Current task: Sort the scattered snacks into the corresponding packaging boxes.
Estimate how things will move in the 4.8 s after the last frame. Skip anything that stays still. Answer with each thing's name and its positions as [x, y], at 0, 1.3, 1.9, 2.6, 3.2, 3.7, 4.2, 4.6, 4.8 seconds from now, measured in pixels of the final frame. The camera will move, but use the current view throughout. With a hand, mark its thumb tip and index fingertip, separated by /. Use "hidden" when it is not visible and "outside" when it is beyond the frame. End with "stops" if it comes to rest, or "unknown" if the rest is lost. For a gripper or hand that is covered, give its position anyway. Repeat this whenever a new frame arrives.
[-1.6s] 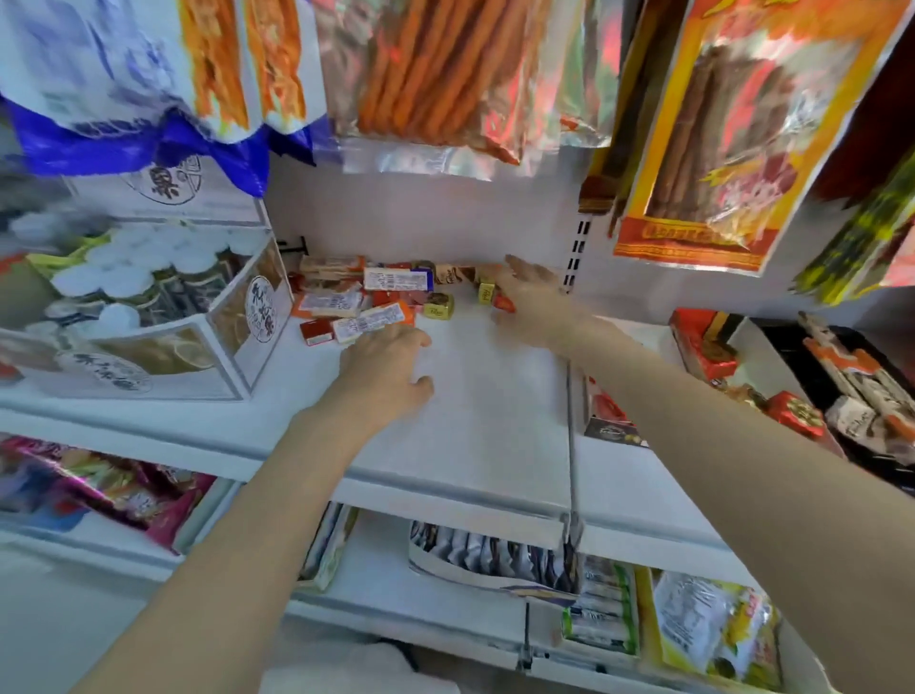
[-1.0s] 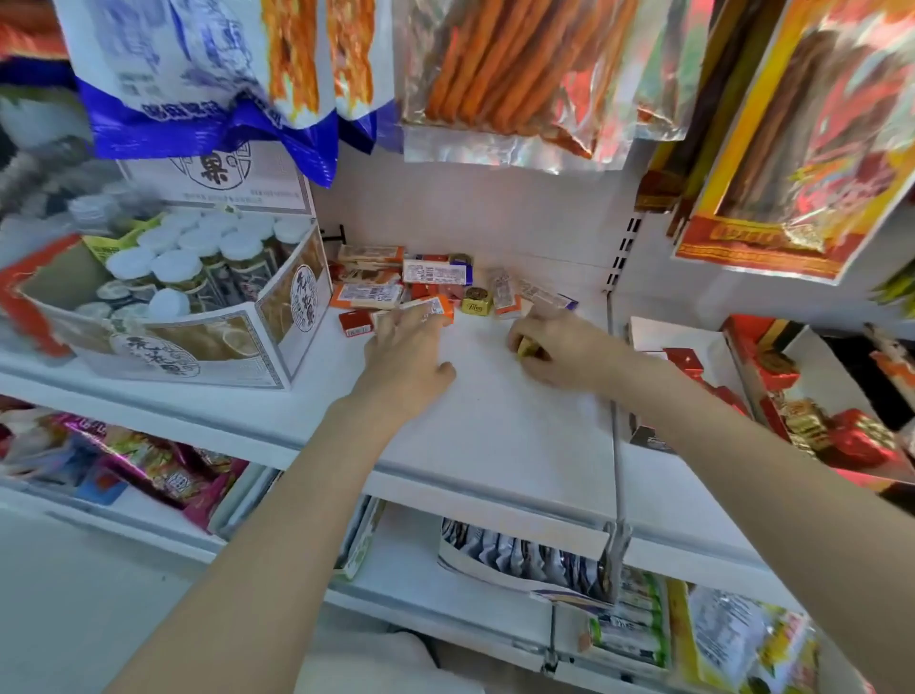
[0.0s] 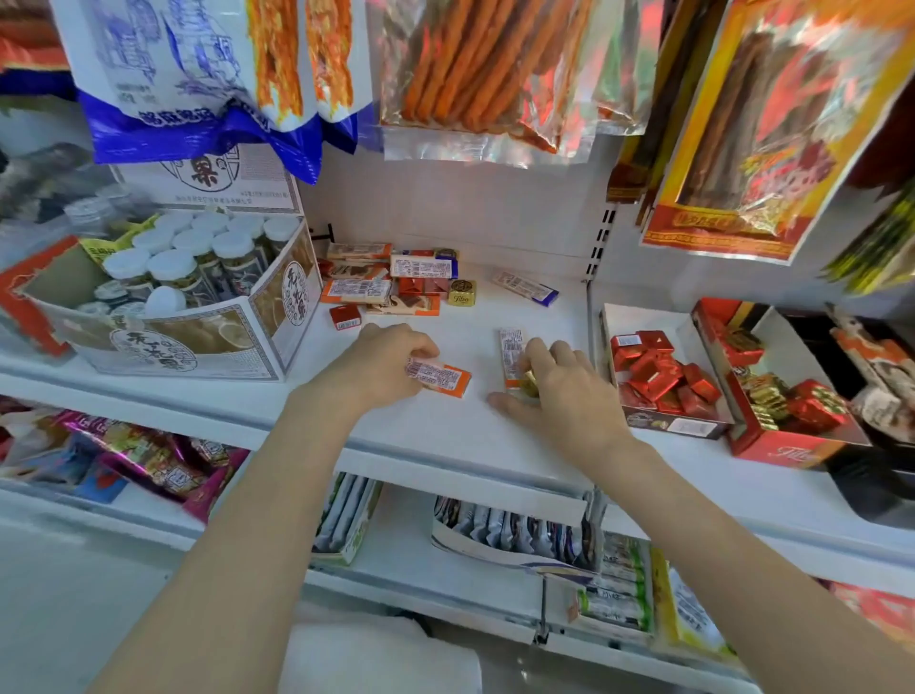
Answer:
orange-ended wafer bar: [436, 376] [774, 341] [902, 386] outside outside outside hidden hidden hidden
orange-ended wafer bar: [512, 356] outside hidden hidden hidden hidden hidden hidden hidden
gold-wrapped chocolate: [529, 382] outside outside [856, 364] [774, 362] hidden hidden hidden hidden
blue-ended wafer bar: [525, 288] [525, 288] [525, 288] [525, 288] [525, 288] [525, 288] [507, 289] [458, 297] [470, 298]
gold-wrapped chocolate: [460, 293] [460, 293] [460, 293] [460, 293] [460, 293] [460, 293] [460, 293] [491, 303] [508, 309]
small red square snack box: [345, 316] [345, 316] [345, 316] [345, 316] [345, 316] [345, 316] [369, 335] [390, 350] [401, 359]
orange-ended wafer bar: [356, 289] [356, 289] [356, 289] [356, 289] [356, 289] [356, 289] [366, 293] [394, 318] [424, 363]
left hand: [416, 377]/[437, 348] [781, 362]/[782, 335] outside/[912, 363] [697, 358]/[711, 346] [658, 376]/[664, 361] [521, 358]/[522, 332] [374, 332]/[368, 276] [386, 344]/[405, 317] [410, 371]/[430, 359]
right hand: [491, 391]/[527, 360] outside outside [885, 317]/[835, 364] [776, 351]/[751, 330] [662, 330]/[634, 300] [516, 295]/[523, 267] [439, 306]/[449, 286] [462, 308]/[464, 288]

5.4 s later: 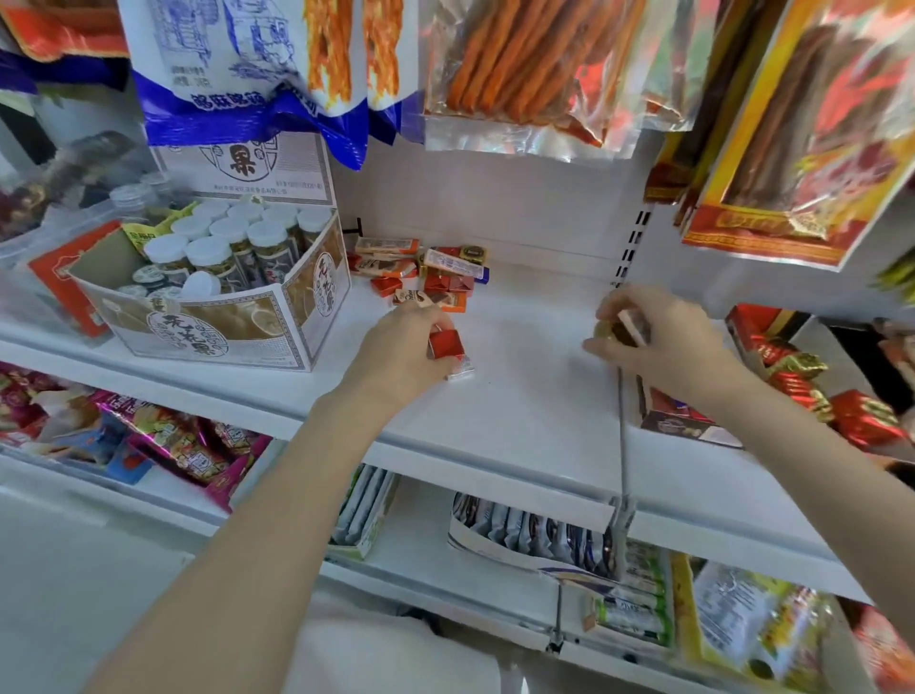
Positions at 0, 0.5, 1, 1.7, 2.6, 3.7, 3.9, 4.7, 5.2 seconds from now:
blue-ended wafer bar: [631, 328] [740, 341] [864, 356] [610, 329] [569, 368] outside outside outside outside
gold-wrapped chocolate: [606, 331] [817, 338] [819, 365] hidden hidden hidden hidden hidden hidden
small red square snack box: [446, 343] [660, 357] hidden hidden hidden hidden hidden hidden hidden
orange-ended wafer bar: [457, 368] [457, 368] [457, 368] [446, 333] [458, 317] outside outside outside hidden
left hand: [460, 358]/[453, 322] [670, 357]/[655, 342] [701, 340]/[682, 323] [464, 378]/[452, 377] [467, 323]/[445, 299] outside outside outside [832, 406]/[846, 407]
right hand: [582, 340]/[598, 317] [831, 321]/[812, 313] [833, 334]/[810, 325] [597, 297]/[585, 293] [561, 380]/[583, 341] outside outside outside outside

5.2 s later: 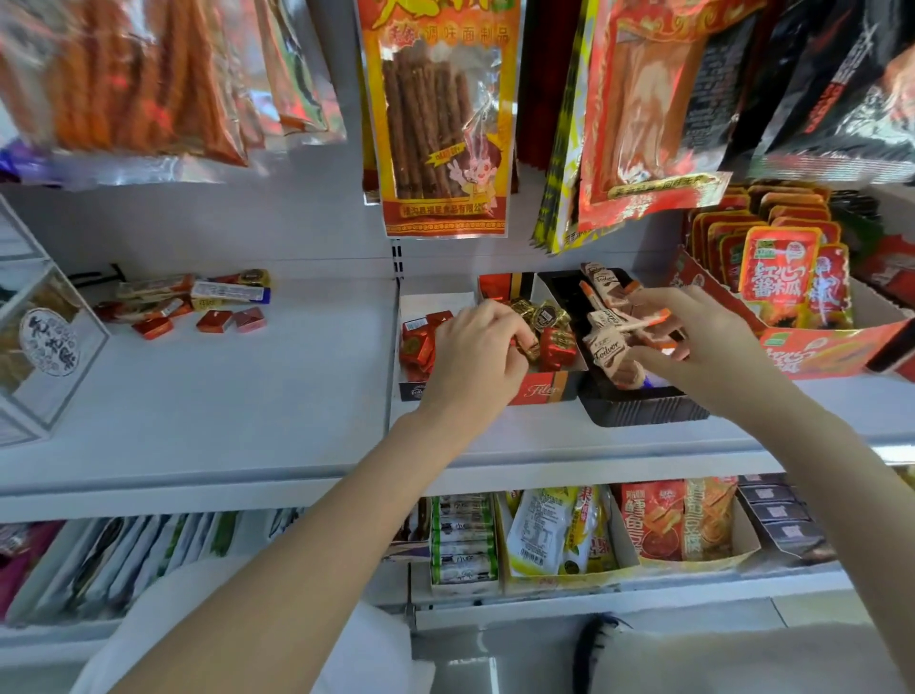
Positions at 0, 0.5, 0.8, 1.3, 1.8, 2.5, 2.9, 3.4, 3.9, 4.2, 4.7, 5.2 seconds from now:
blue-ended wafer bar: [230, 292] [230, 292] [217, 290] [238, 316] [297, 314] [441, 305] [458, 283] [491, 285] [462, 323] [512, 295] [654, 292] [640, 284]
orange-ended wafer bar: hidden hidden hidden [191, 335] [233, 390] [302, 304] [352, 297] [399, 295] [355, 310] [443, 306] [630, 294] [615, 295]
small red square snack box: [214, 321] [214, 321] [214, 321] [254, 321] [307, 318] hidden hidden hidden hidden hidden hidden hidden
small red square snack box: [153, 326] [153, 326] [162, 335] [179, 349] [214, 382] [330, 328] [390, 316] [450, 313] hidden hidden hidden hidden
left hand: [512, 343]/[526, 341] [265, 355]/[271, 330] [163, 341]/[145, 298] [183, 346]/[181, 315] [241, 391]/[241, 370] [330, 297]/[332, 309] [384, 285]/[392, 298] [425, 287]/[441, 293] [340, 283]/[354, 293] [438, 297]/[445, 289] [545, 344]/[558, 322] [547, 350]/[557, 324]
right hand: [628, 349]/[623, 299] [335, 316]/[320, 294] [213, 308]/[206, 277] [216, 329]/[234, 307] [280, 319]/[278, 304] [422, 328]/[431, 301] [422, 308]/[419, 291] [443, 313]/[447, 285] [458, 334]/[466, 321] [487, 307]/[489, 296] [666, 299]/[663, 287] [666, 278]/[674, 262]

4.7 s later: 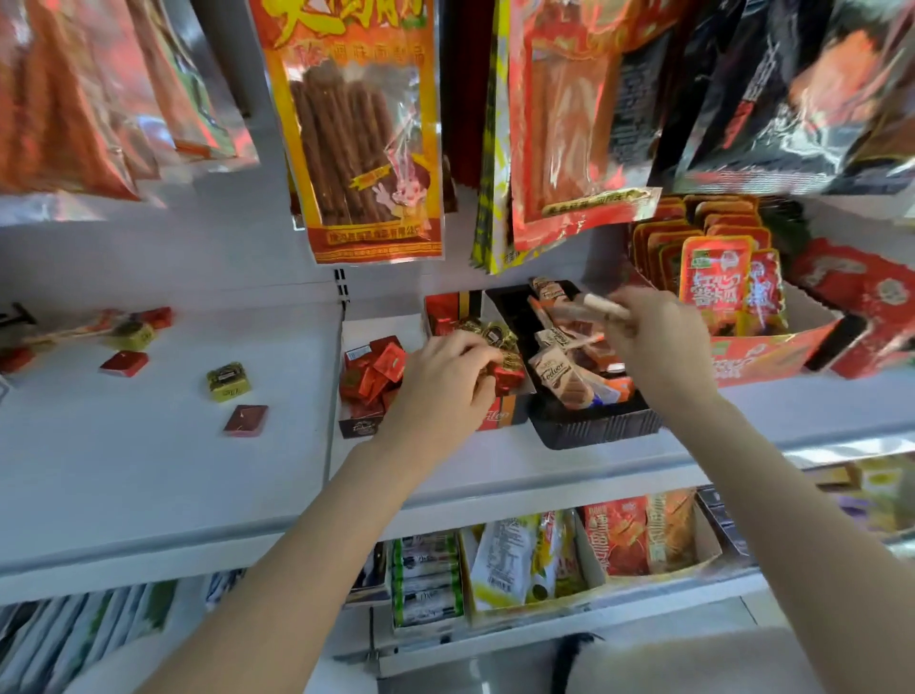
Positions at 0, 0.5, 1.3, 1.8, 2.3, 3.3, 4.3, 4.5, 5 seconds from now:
blue-ended wafer bar: [598, 308] [584, 300] [559, 301] hidden hidden hidden hidden hidden hidden
orange-ended wafer bar: [575, 310] [559, 313] [544, 328] hidden hidden hidden hidden hidden hidden
gold-wrapped chocolate: [227, 381] [227, 381] [227, 381] [227, 381] [227, 381] [150, 414] [505, 307] [497, 324] hidden
small dark red square snack box: [244, 419] [244, 419] [244, 419] [228, 425] [94, 449] hidden [320, 378] [332, 368] hidden
small red square snack box: [124, 363] [124, 363] [124, 363] [124, 363] [124, 363] [254, 360] [387, 366] stops
small red square snack box: [154, 318] [154, 318] [154, 318] [154, 318] [190, 338] [285, 390] hidden hidden [418, 343]
left hand: [490, 369]/[503, 344] [492, 374]/[502, 346] [469, 360]/[479, 334] [247, 421]/[252, 400] [122, 456]/[122, 388] [136, 434]/[132, 384] [357, 380]/[347, 329] [364, 371]/[352, 315] [348, 408]/[354, 373]
right hand: [609, 314]/[607, 302] [607, 294]/[614, 277] [576, 297]/[565, 297] [280, 345]/[269, 345] [137, 339]/[112, 306] [227, 378]/[226, 352] [479, 308]/[487, 298] [480, 318]/[466, 312] [414, 347]/[410, 335]

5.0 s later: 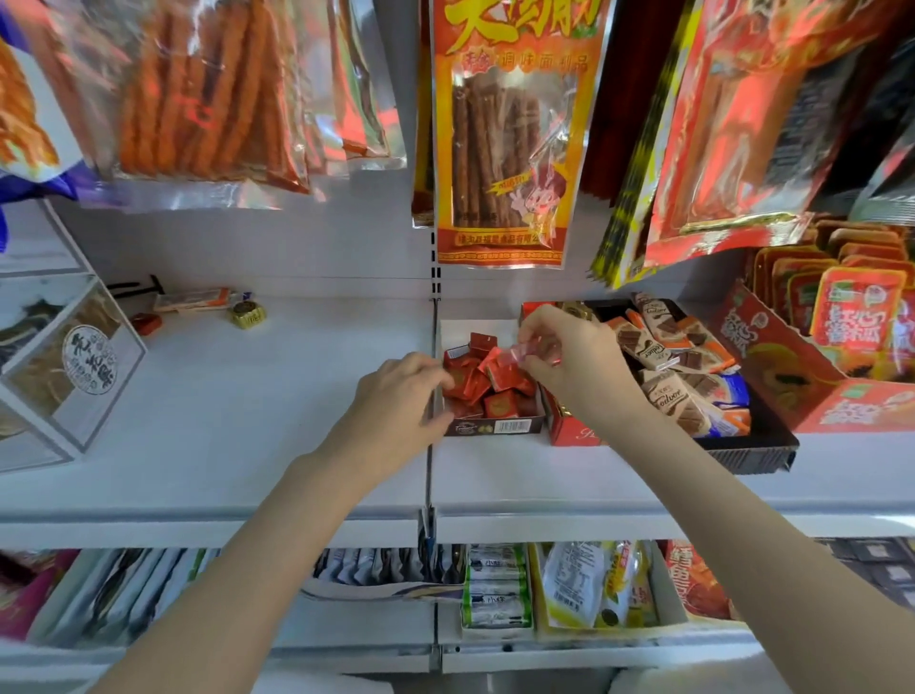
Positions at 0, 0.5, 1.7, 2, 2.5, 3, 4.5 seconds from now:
small red square snack box: [526, 351] [489, 346] hidden hidden hidden hidden hidden
gold-wrapped chocolate: [249, 313] [249, 313] [333, 377] [357, 395] [369, 390] [382, 385] [699, 357]
pair of wafer bars: [193, 299] [193, 299] [257, 342] [310, 377] [326, 384] [330, 384] [676, 332]
small red square snack box: [146, 323] [146, 323] [203, 345] [270, 407] [272, 415] [255, 424] [548, 366]
left hand: [456, 408]/[459, 374] [390, 403]/[398, 382] [182, 401]/[190, 380] [248, 418]/[215, 364] [280, 429]/[280, 397] [261, 441]/[266, 408] [561, 375]/[568, 332]
right hand: [525, 354]/[523, 343] [507, 339]/[483, 316] [224, 349]/[199, 327] [306, 411]/[295, 350] [355, 362]/[365, 354] [341, 392]/[353, 370] [690, 306]/[699, 330]

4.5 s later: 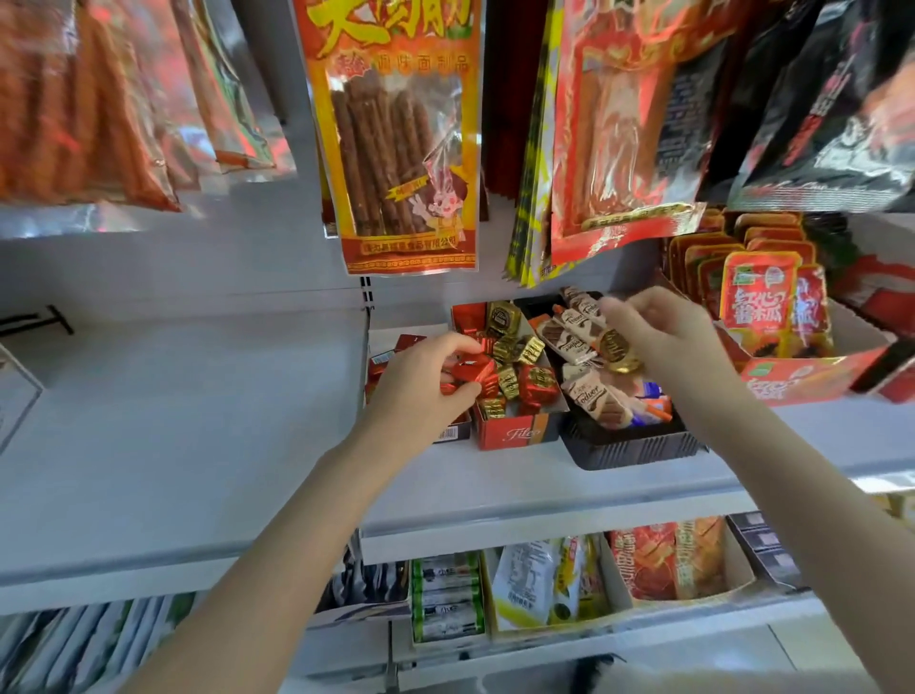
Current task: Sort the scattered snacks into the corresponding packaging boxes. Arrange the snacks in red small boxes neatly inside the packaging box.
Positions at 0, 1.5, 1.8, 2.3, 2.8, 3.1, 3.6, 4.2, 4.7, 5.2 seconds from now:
small red square snack box: [469, 371] [446, 385] hidden hidden hidden hidden hidden hidden hidden hidden
brown and white carton of red snacks: [410, 379] [410, 379] [410, 379] [418, 388] [399, 418] [394, 432] [397, 424] stops
left hand: [480, 379]/[486, 335] [462, 375]/[473, 331] [503, 393]/[513, 360] [395, 402]/[394, 374] [378, 473]/[383, 469] [394, 453]/[411, 406] [395, 399]/[399, 367] [371, 468]/[376, 416] [380, 464]/[377, 418] [381, 465]/[378, 413]
right hand: [596, 301]/[611, 323] [605, 356]/[598, 342] [608, 401]/[612, 390] [528, 382]/[526, 366] [415, 450]/[418, 419] [426, 446]/[424, 437] [445, 454]/[427, 463] [370, 438]/[380, 404] [422, 432]/[384, 400] [407, 427]/[384, 423]

